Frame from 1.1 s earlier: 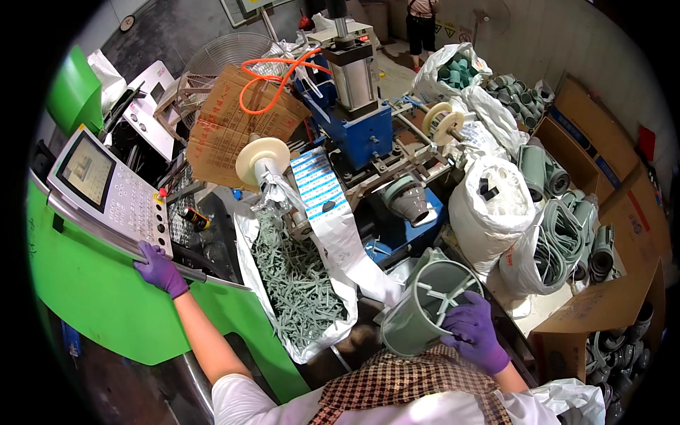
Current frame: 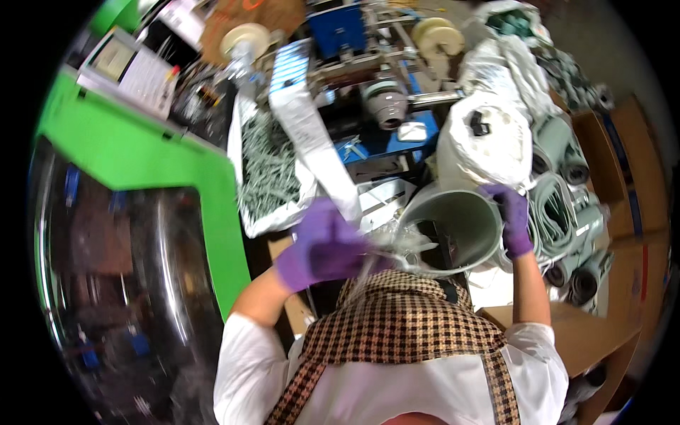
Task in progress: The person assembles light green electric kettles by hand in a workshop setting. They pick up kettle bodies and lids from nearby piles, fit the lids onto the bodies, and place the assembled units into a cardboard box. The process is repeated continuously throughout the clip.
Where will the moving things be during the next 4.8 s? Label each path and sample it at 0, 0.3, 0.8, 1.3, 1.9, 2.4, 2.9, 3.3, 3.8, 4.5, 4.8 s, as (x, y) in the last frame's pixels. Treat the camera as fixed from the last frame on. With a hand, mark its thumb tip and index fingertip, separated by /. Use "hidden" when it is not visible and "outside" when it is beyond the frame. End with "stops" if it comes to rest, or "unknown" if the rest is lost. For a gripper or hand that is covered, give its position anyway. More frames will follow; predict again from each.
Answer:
light green kettle body: (448, 234) (464, 241) (482, 372) (494, 403) (508, 366) (445, 238) (419, 191) (453, 230) (478, 255) (510, 253) (448, 230)
gray domed kettle lid: hidden hidden (587, 399) (585, 387) (605, 358) (439, 239) (388, 69) (463, 132) (487, 179) (525, 188) (433, 151)
left hand: (368, 254)/(362, 243) (243, 192)/(225, 174) (496, 294)/(505, 292) (579, 386)/(587, 373) (594, 345)/(615, 329) (403, 192)/(417, 185) (346, 33)/(358, 22) (470, 78)/(457, 84) (486, 133)/(482, 124) (549, 163)/(539, 149) (402, 125)/(422, 106)
right hand: (494, 203)/(487, 192) (466, 252)/(482, 236) (455, 359)/(473, 355) (476, 380)/(484, 372) (496, 341)/(512, 333) (468, 228)/(488, 204) (483, 125)/(469, 108) (517, 150)/(488, 158) (514, 177)/(492, 179) (543, 148)/(509, 147) (441, 114)/(414, 131)

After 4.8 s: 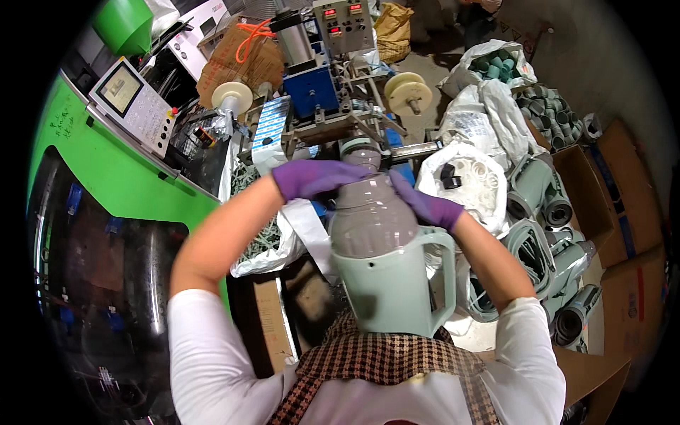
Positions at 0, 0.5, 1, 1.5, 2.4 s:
light green kettle body: (388, 287) (278, 269) (332, 179) (362, 150) (390, 150)
gray domed kettle lid: (372, 215) (214, 290) (321, 228) (367, 162) (391, 168)
assembled green kettle with gray top: (361, 155) (374, 167) (403, 278) (397, 281) (482, 255)
left hand: (349, 190)/(371, 169) (224, 272)/(230, 254) (319, 241)/(305, 220) (363, 172)/(373, 154) (422, 299)/(435, 276)
right hand: (388, 176)/(370, 191) (376, 183)/(396, 168) (435, 309)/(438, 297) (442, 307)/(444, 287) (552, 193)/(541, 180)

